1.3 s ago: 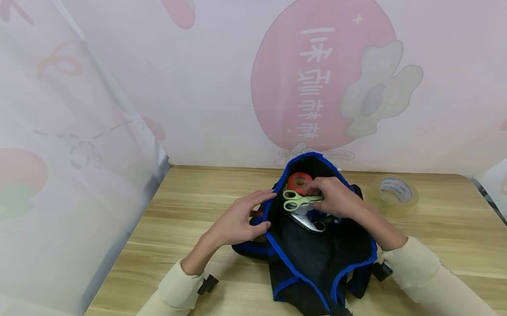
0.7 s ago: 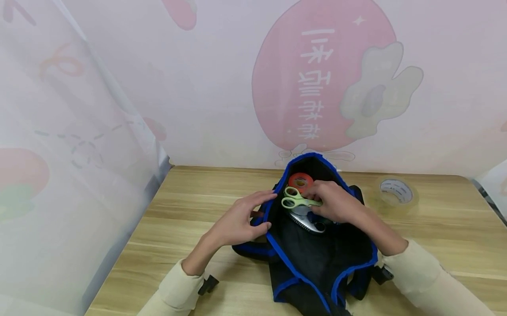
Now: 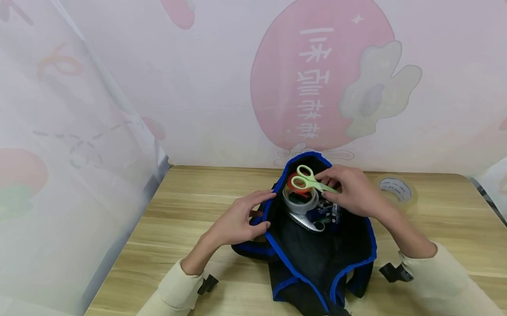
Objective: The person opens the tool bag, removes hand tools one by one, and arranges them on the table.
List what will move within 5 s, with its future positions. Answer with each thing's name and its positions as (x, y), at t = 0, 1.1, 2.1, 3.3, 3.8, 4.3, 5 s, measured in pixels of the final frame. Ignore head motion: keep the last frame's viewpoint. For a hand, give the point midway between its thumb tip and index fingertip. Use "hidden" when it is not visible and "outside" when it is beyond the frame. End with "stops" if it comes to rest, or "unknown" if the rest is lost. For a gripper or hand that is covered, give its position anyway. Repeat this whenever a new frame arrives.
light green scissors: (314, 183) (383, 179) (427, 184) hidden hidden (460, 217) (460, 217)
right hand: (309, 187) (375, 181) (420, 187) unknown

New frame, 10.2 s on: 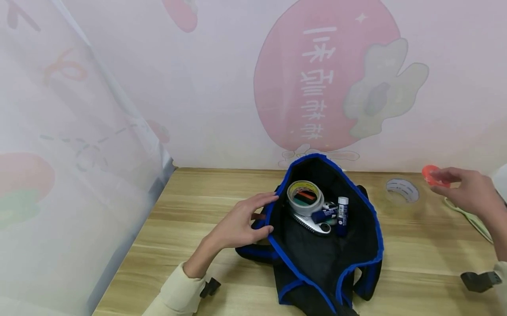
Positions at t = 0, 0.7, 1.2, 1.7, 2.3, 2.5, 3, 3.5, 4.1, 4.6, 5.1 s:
red tape roll: (435, 176) (434, 194) (431, 199) stops
right hand: (422, 181) (420, 196) (416, 200) (417, 193) (384, 175) (366, 176) (331, 178) (308, 191) (292, 203) (289, 207) (293, 201)

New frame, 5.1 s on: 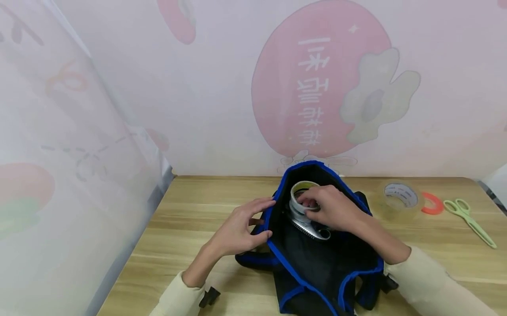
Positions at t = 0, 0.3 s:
white tape roll with yellow core: (306, 195) (319, 189)
right hand: (292, 206) (303, 200)

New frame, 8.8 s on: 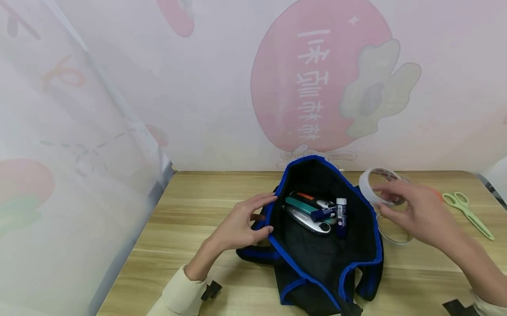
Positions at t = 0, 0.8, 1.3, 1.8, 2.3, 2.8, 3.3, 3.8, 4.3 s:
white tape roll with printed core: (381, 188) (425, 205) (439, 216) (435, 222) (430, 223) (431, 224) (429, 232) stops
right hand: (364, 199) (408, 213) (421, 221) (418, 225) (411, 228) (408, 226) (402, 209) (374, 196) (335, 195)

